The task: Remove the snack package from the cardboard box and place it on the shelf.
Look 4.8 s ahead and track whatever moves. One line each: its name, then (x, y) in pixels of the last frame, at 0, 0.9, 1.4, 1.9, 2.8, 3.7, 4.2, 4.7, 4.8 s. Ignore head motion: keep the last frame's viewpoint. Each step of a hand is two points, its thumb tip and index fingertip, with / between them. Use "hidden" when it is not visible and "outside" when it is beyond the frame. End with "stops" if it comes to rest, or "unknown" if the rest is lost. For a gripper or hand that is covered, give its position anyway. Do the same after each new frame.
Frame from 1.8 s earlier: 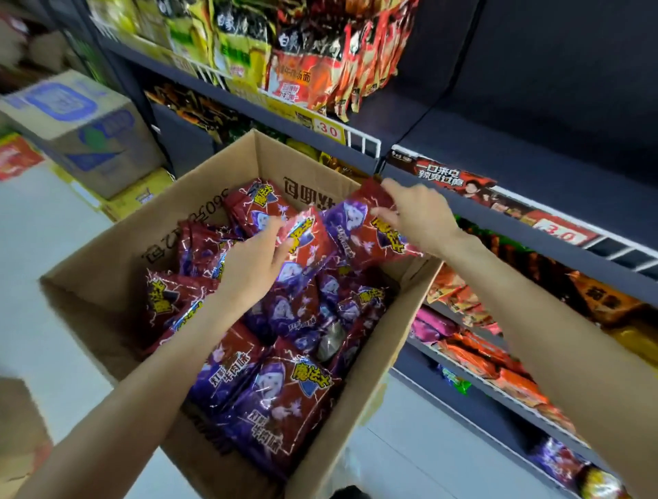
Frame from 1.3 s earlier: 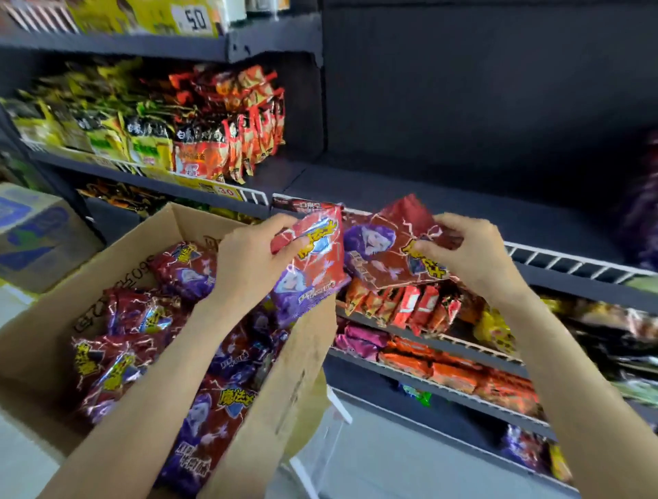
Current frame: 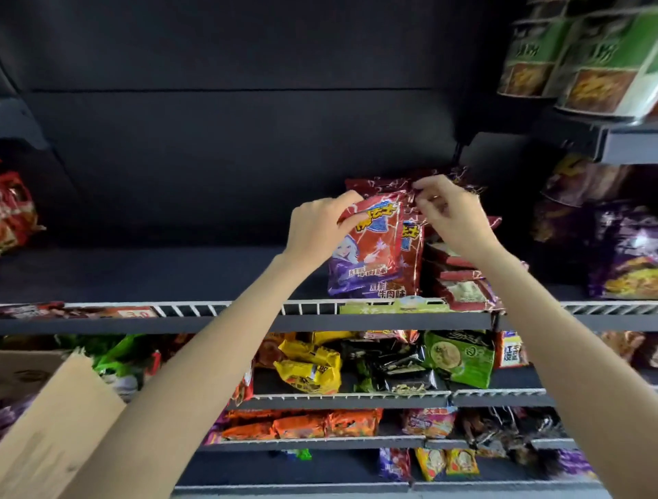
red and purple snack packet: (365, 245) (381, 247) (375, 259) stops
red and purple snack packet: (408, 252) (376, 212) stops
red and purple snack packet: outside outside outside outside outside outside outside (124, 263) (171, 257)
red and purple snack packet: hidden hidden hidden hidden outside outside outside (253, 243) (278, 251)
left hand: (369, 211)/(355, 201) (371, 281)/(365, 217) (320, 287)/(320, 274) outside outside outside outside (143, 267)/(130, 242) (183, 262)/(173, 238)
right hand: (418, 202)/(415, 184) (380, 277)/(392, 243) (366, 312)/(364, 299) (121, 474)/(114, 460) outside outside (16, 304)/(31, 299) (280, 235)/(291, 220) (306, 246)/(310, 232)

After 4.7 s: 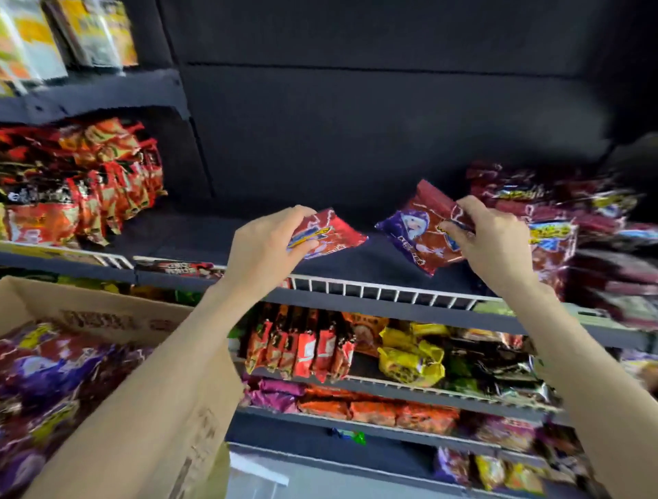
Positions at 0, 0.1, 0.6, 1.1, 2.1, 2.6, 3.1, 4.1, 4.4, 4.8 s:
red and purple snack packet: (324, 235) (355, 234) (457, 245) (444, 260) stops
red and purple snack packet: (427, 228) (444, 239) (447, 284) (463, 290) stops
red and purple snack packet: hidden hidden hidden hidden (60, 446) (62, 451) (20, 392) (387, 188) (429, 204) (433, 200)
red and purple snack packet: (42, 359) (42, 359) (42, 359) (42, 359) (42, 359) (65, 358) (51, 323) (429, 182) (430, 169) (431, 163)
left hand: (316, 240)/(309, 214) (346, 239)/(341, 215) (463, 244)/(458, 233) (351, 263)/(352, 269) (45, 440)/(32, 416) (26, 446)/(31, 418) outside (380, 178)/(382, 162) (419, 190)/(420, 172) (426, 186)/(416, 157)
right hand: (445, 223)/(460, 209) (464, 238)/(475, 224) (449, 305)/(458, 282) (394, 263)/(386, 259) (69, 365)/(53, 355) (53, 348)/(20, 341) (47, 304)/(52, 289) (422, 158)/(418, 145) (437, 159)/(434, 153) (451, 178)/(443, 169)

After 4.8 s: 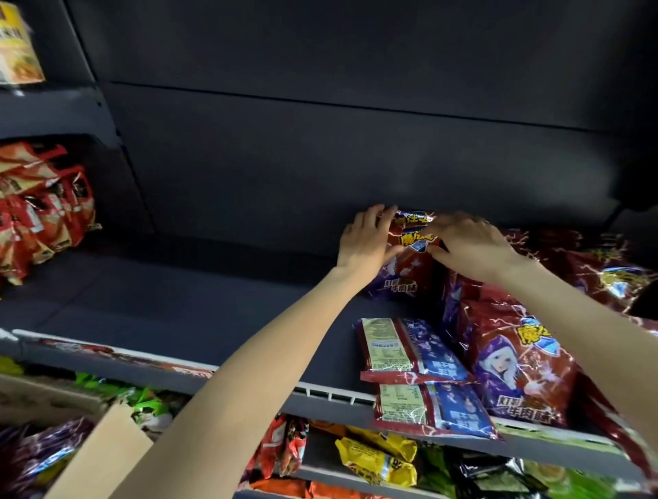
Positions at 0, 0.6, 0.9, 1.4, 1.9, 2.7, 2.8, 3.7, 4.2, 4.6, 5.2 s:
red and purple snack packet: (406, 263) (406, 245) stops
red and purple snack packet: hidden hidden hidden outside outside outside outside (313, 258) (430, 288) (426, 311) (412, 315)
red and purple snack packet: hidden outside outside outside outside outside outside (397, 310) (410, 327) (414, 337) (420, 338)
left hand: (399, 245)/(389, 209) (126, 370)/(134, 366) outside outside outside outside outside (300, 238)/(297, 226) (430, 286)/(428, 275) (429, 293)/(435, 293) (146, 375)/(155, 369)
right hand: (428, 243)/(418, 229) (190, 330)/(202, 333) outside outside outside outside outside/(24, 358) (426, 305)/(415, 292) (443, 333)/(426, 316) (445, 340)/(445, 327) (202, 376)/(198, 367)

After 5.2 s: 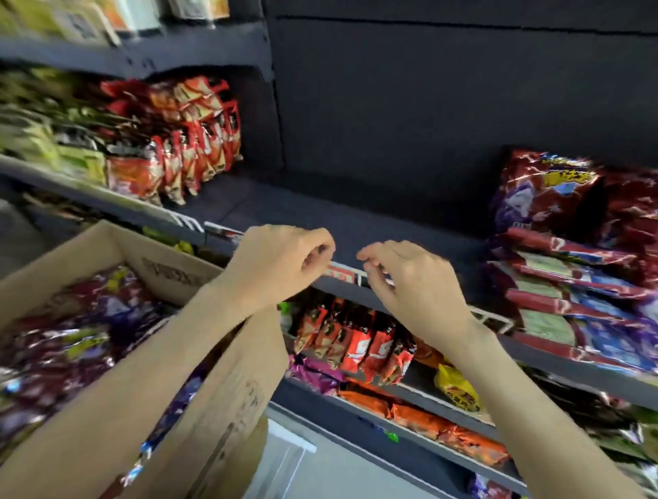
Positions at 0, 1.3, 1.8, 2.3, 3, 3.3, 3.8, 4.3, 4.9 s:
red and purple snack packet: hidden outside (34, 373) (92, 261) (419, 155) (518, 141) (570, 182) (576, 185) (608, 193)
red and purple snack packet: hidden (148, 336) (99, 318) (206, 238) (577, 163) (576, 214) (578, 217) (571, 221) (571, 221)
left hand: (329, 252)/(331, 252) (53, 394)/(49, 360) (14, 365)/(19, 348) (71, 211)/(80, 211) (415, 103)/(404, 97) (523, 96)/(514, 82) (609, 186)/(593, 177) (523, 196)/(530, 185) (534, 194)/(546, 176)
right hand: (370, 261)/(363, 256) (136, 319)/(139, 316) (131, 277)/(139, 278) (268, 204)/(270, 218) (618, 129)/(621, 137) (573, 209)/(571, 199) (609, 216)/(591, 208) (583, 218)/(600, 203) (619, 201)/(616, 191)

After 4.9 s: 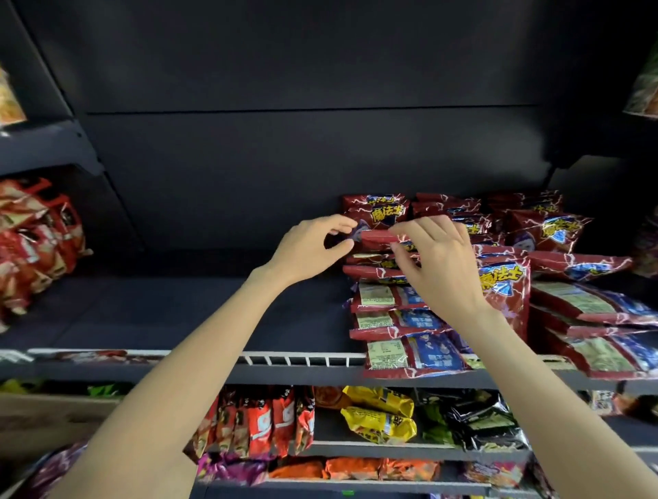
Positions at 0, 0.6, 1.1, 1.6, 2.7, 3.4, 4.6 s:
red and purple snack packet: outside outside outside outside outside (167, 298) (258, 339)
red and purple snack packet: outside outside outside outside outside (251, 347) (255, 384)
left hand: (350, 241)/(357, 223) outside/(15, 490) outside outside outside (154, 284)/(147, 281) (168, 386)/(176, 381)
right hand: (399, 238)/(397, 230) (89, 442)/(86, 434) outside outside outside/(2, 412) (302, 340)/(271, 318) (218, 386)/(222, 377)

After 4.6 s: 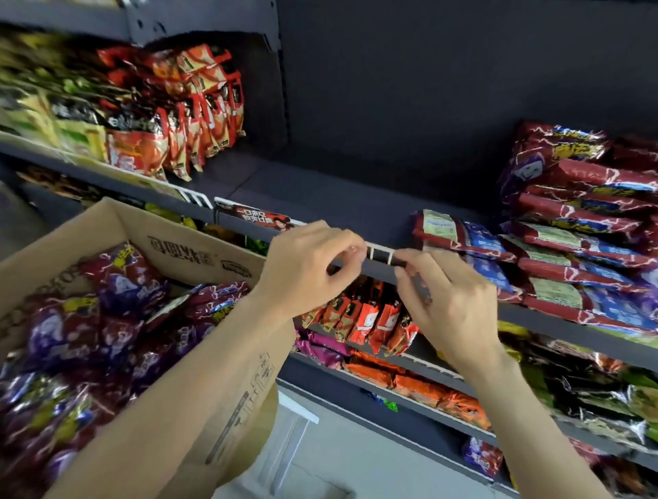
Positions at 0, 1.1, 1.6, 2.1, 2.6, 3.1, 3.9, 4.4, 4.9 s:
red and purple snack packet: (125, 278) (118, 274) (127, 275) (67, 265) (188, 183) (385, 141) (476, 193) (448, 186) hidden
red and purple snack packet: (173, 307) (138, 306) (119, 295) (122, 266) (300, 213) (467, 171) (444, 209) (483, 216) hidden
left hand: (361, 247)/(362, 246) (111, 278)/(101, 251) (114, 272)/(119, 256) (59, 246)/(63, 242) (166, 167)/(170, 158) (368, 121)/(361, 119) (448, 191)/(459, 186) (370, 207)/(377, 205) (79, 311)/(91, 302)
right hand: (405, 260)/(403, 255) (186, 312)/(175, 285) (151, 281)/(154, 278) (169, 247)/(188, 246) (364, 189)/(373, 209) (496, 158)/(495, 156) (479, 252)/(470, 242) (393, 197)/(392, 191) (140, 306)/(137, 297)

